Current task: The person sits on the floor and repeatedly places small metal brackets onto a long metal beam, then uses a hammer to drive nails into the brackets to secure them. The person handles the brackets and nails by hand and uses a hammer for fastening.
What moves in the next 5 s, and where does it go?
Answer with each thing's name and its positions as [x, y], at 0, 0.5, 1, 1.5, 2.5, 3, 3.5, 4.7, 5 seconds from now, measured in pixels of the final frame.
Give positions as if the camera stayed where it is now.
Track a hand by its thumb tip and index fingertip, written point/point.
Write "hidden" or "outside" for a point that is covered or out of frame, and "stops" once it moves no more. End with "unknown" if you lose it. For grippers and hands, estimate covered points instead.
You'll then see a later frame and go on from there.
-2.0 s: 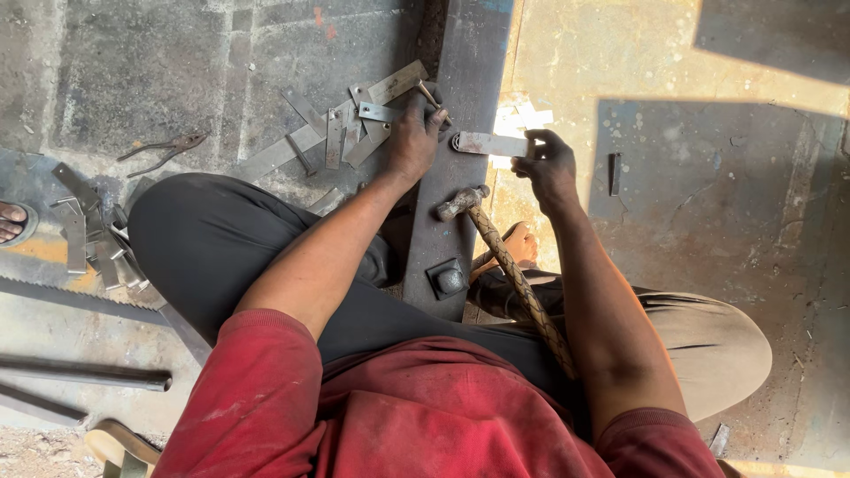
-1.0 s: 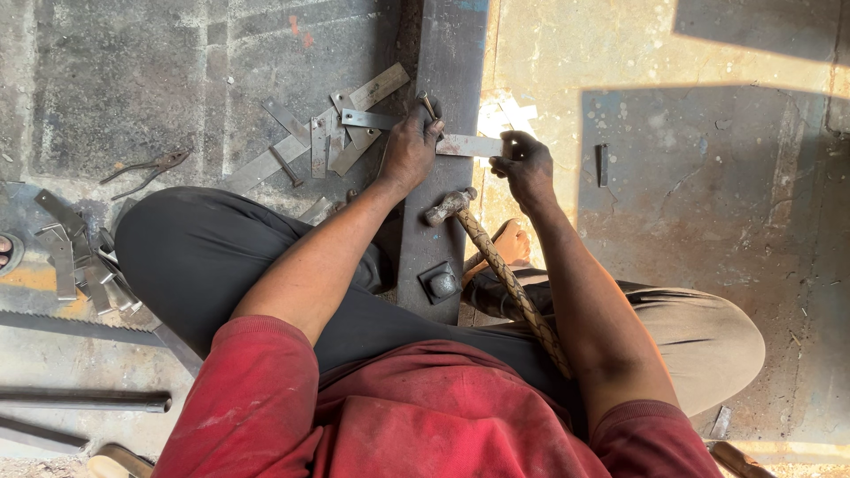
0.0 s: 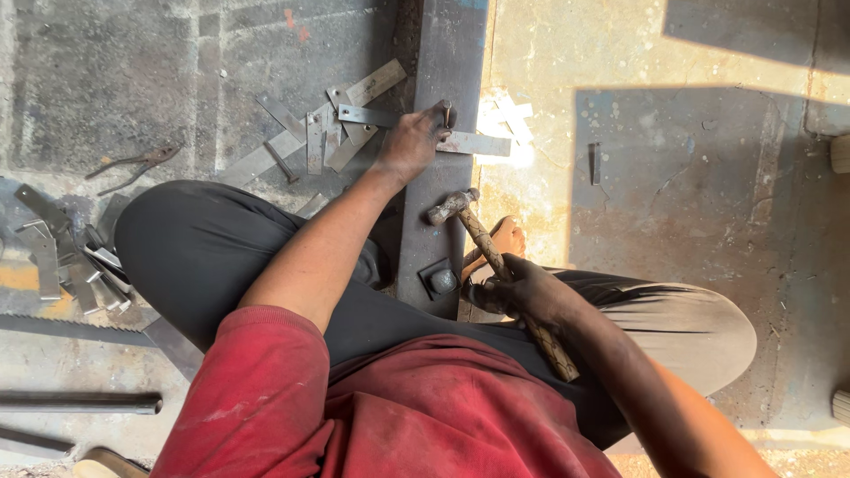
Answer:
ball-peen hammer with wooden handle: [499, 268] [764, 185] [580, 144] [544, 172] [550, 144] [541, 142] [495, 159] [498, 155] [499, 152]
long steel nail punch: [446, 116] [450, 129] [453, 126] [455, 124] [434, 96] [450, 93] [451, 91] [446, 89] [444, 91]
flat metal bracket strip: [474, 143] [474, 153] [474, 145] [479, 142] [467, 92] [413, 101] [410, 109] stops
left hand: [443, 128]/[451, 104] [444, 125]/[448, 133] [445, 131]/[454, 123] [438, 132]/[465, 113] [445, 101]/[442, 86] [440, 88]/[447, 92] [446, 81]/[447, 109] [442, 97]/[440, 80] [442, 102]/[441, 83]
right hand: [488, 284]/[494, 270] [661, 208]/[731, 161] [561, 198]/[595, 147] [563, 199]/[568, 183] [540, 198]/[559, 161] [530, 192]/[546, 169] [500, 196]/[508, 172] [499, 186]/[508, 168] [503, 181]/[510, 167]

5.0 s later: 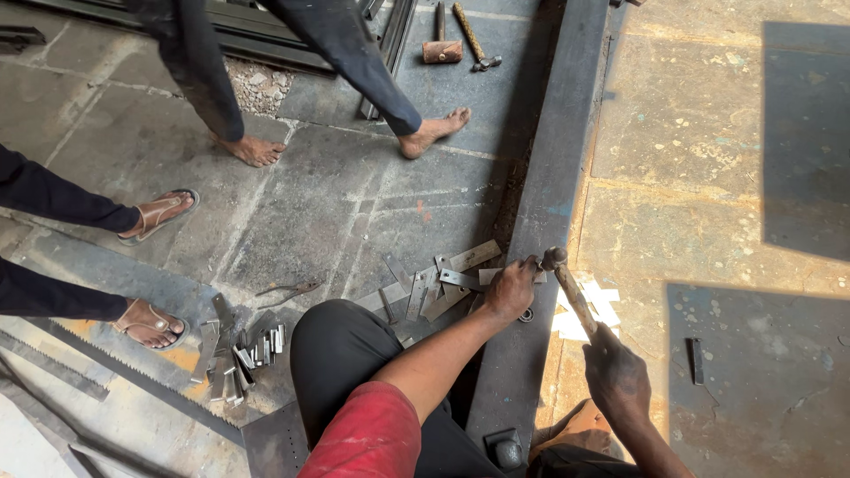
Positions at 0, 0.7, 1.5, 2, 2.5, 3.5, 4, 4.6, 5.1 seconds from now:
ball-peen hammer with wooden handle: [587, 321] [587, 320] [588, 404] [592, 429] stops
long steel nail punch: [537, 264] [522, 247] [474, 257] [477, 258] [482, 263] [552, 296] [529, 261] [503, 260] [506, 266]
flat metal bracket strip: [505, 276] [500, 265] hidden hidden [477, 314] stops
flat metal bracket strip: hidden hidden hidden hidden hidden [620, 318] [614, 302] [562, 314] [556, 312]
left hand: [534, 272]/[534, 258] [529, 258]/[520, 248] [481, 266]/[474, 268] [483, 268]/[480, 277] [487, 272]/[483, 276] [540, 307]/[536, 305] [527, 278]/[528, 284] [520, 267]/[514, 265] [517, 270]/[513, 263]
right hand: [588, 346]/[595, 334] [584, 341]/[598, 324] [567, 382]/[582, 392] [588, 327]/[588, 308] [586, 336]/[585, 328] [620, 341]/[622, 329] [626, 330]/[631, 317] [587, 333]/[589, 319] [578, 331]/[579, 309]

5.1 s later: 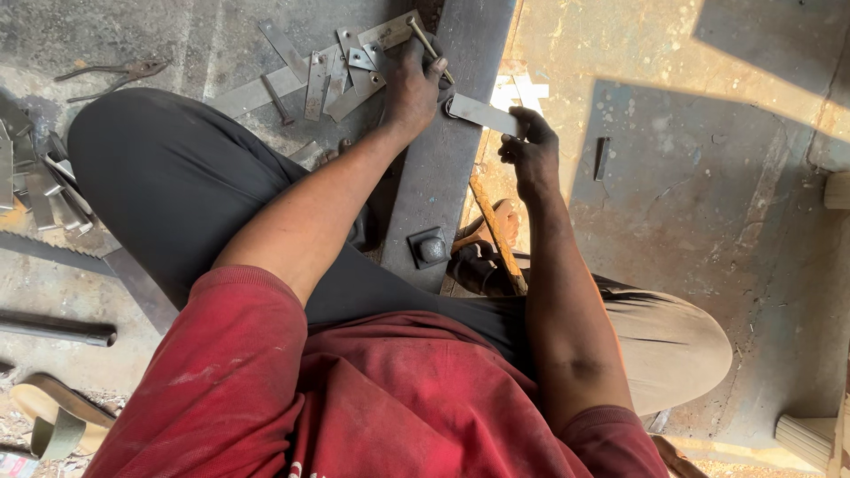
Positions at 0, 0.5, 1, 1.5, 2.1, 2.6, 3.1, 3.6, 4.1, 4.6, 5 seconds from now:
ball-peen hammer with wooden handle: [497, 231] [497, 231] [497, 231] [500, 238] [607, 155] [540, 144] [840, 183] [730, 110] [536, 145] [535, 156] [531, 148]
long steel nail punch: [430, 50] [440, 59] [454, 72] [456, 79] [465, 88] [460, 91] [464, 97] [466, 97] [462, 94] [456, 98] [456, 101]
left hand: [445, 57]/[439, 47] [450, 74]/[444, 67] [461, 88]/[455, 78] [461, 93]/[458, 71] [461, 103]/[470, 72] [455, 98]/[472, 90] [450, 106]/[480, 79] [450, 104]/[477, 81] [445, 98]/[475, 80] [445, 103]/[458, 94] [442, 99]/[459, 85]
right hand: [507, 137]/[511, 111] [504, 140]/[508, 112] [503, 139]/[507, 111] [487, 200]/[508, 196] [591, 146]/[596, 141] [539, 157]/[553, 103] outside [651, 144]/[731, 102] [531, 167]/[558, 114] [534, 174]/[542, 120] [537, 169]/[536, 124]

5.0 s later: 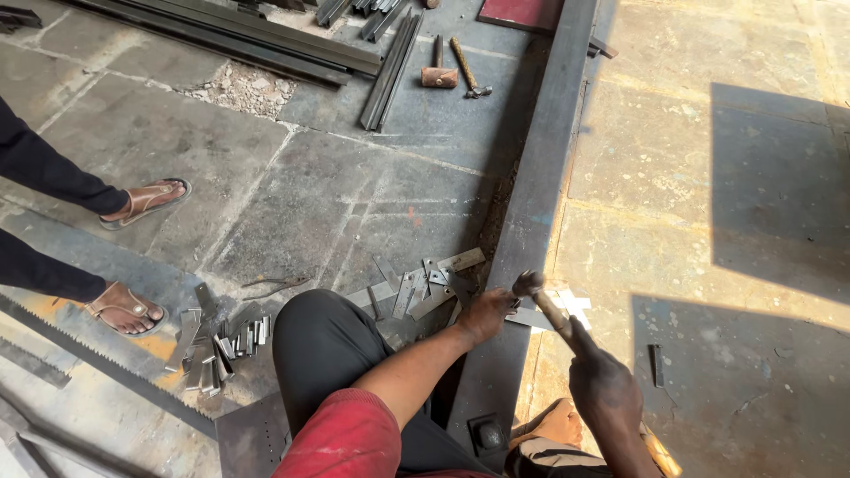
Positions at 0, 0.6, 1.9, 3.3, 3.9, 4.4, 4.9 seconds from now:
ball-peen hammer with wooden handle: [576, 343] [599, 338] [562, 331] [528, 456] [522, 451] stops
long steel nail punch: [513, 304] [516, 278] [517, 280] [457, 277] [466, 303] [470, 294] [457, 289]
flat metal bracket strip: [531, 319] [497, 259] [483, 286] [461, 288] stops
flat metal bracket strip: hidden hidden hidden hidden hidden [558, 343] [611, 330]
left hand: [502, 303]/[515, 293] [525, 287]/[515, 271] [507, 290]/[517, 266] [460, 281]/[455, 289] [470, 302]/[460, 305] [474, 294]/[464, 300] [464, 284]/[455, 296]
right hand: [581, 359]/[575, 323] [578, 349]/[585, 353] [551, 340]/[558, 339] [515, 432]/[524, 430] [552, 342]/[551, 335] [559, 359]/[567, 357] [631, 339]/[637, 330]

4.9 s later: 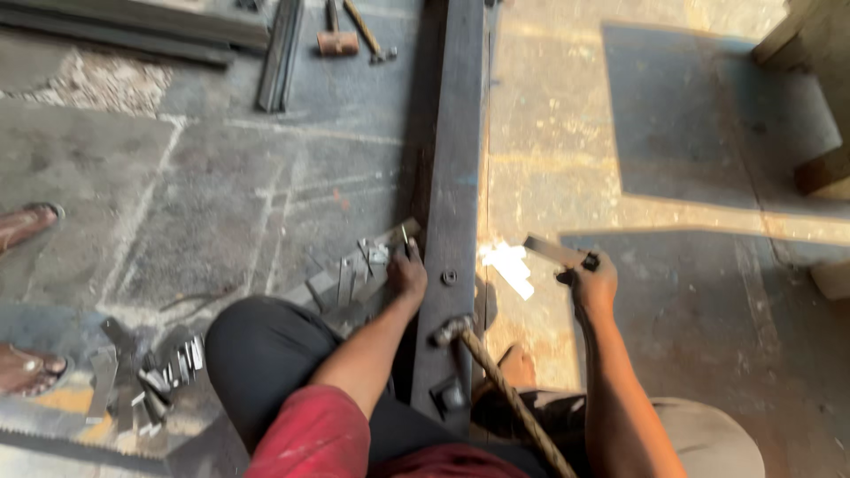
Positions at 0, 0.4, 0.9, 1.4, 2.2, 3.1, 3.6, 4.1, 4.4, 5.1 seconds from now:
ball-peen hammer with wooden handle: [505, 388] [505, 388] [505, 388] [505, 388] [505, 388] [505, 388] [496, 384] [687, 352] [514, 317] [650, 308]
long steel nail punch: [406, 242] [386, 237] [374, 227] [423, 244] [430, 249] [437, 256] [446, 259] [446, 269] [444, 270] [452, 259]
flat metal bracket strip: [554, 252] [498, 267] [481, 267] [464, 277] [464, 277] [464, 279] [468, 281] [463, 284] [465, 284] [470, 272]
left hand: [412, 236]/[406, 249] [395, 229]/[393, 235] [389, 229]/[379, 221] [430, 251]/[423, 243] [437, 258]/[435, 252] [441, 270]/[440, 244] [442, 272]/[448, 246] [435, 275]/[450, 253] [436, 277]/[455, 255] [433, 265]/[455, 253]
right hand: [573, 257]/[577, 248] [526, 268]/[523, 263] [506, 270]/[508, 263] [491, 280]/[493, 273] [488, 279]/[489, 272] [490, 287]/[505, 281] [481, 388]/[483, 377] [673, 350]/[686, 331] [511, 330]/[515, 309] [534, 294]/[537, 273]

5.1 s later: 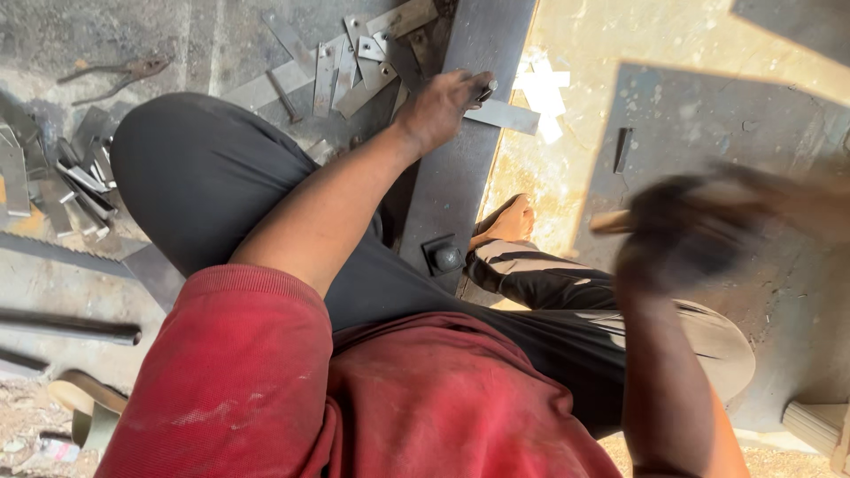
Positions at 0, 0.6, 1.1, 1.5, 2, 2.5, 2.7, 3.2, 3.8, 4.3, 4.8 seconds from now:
ball-peen hammer with wooden handle: [757, 206] [787, 241] [644, 182] [555, 162] [534, 147] [513, 149] [514, 143] [507, 145] [511, 143] [509, 152] [505, 147]
long steel nail punch: [485, 93] [479, 107] [464, 84] [466, 79] [467, 75] [480, 81] [472, 70] [470, 70] [463, 85] [463, 68] [467, 72]
flat metal bracket strip: [503, 116] [493, 129] [508, 82] [471, 78] [425, 73] [432, 69] [426, 71] [424, 68] [418, 71] [415, 69] [412, 66]
left hand: [457, 98]/[491, 86] [454, 107]/[488, 94] [465, 91]/[467, 72] [469, 86]/[473, 54] [456, 84]/[472, 51] [458, 85]/[473, 56] [461, 83]/[473, 51] [464, 78]/[472, 55] [457, 87]/[471, 54] [464, 77]/[463, 68] [448, 80]/[460, 51]
right hand: [611, 165]/[623, 138] [761, 246]/[744, 195] [599, 196]/[593, 204] [533, 170]/[535, 181] [526, 157]/[539, 139] [516, 160]/[534, 128] [517, 160]/[535, 130] [509, 156]/[523, 133] [513, 149]/[526, 127] [512, 158]/[524, 140] [510, 155]/[524, 131]

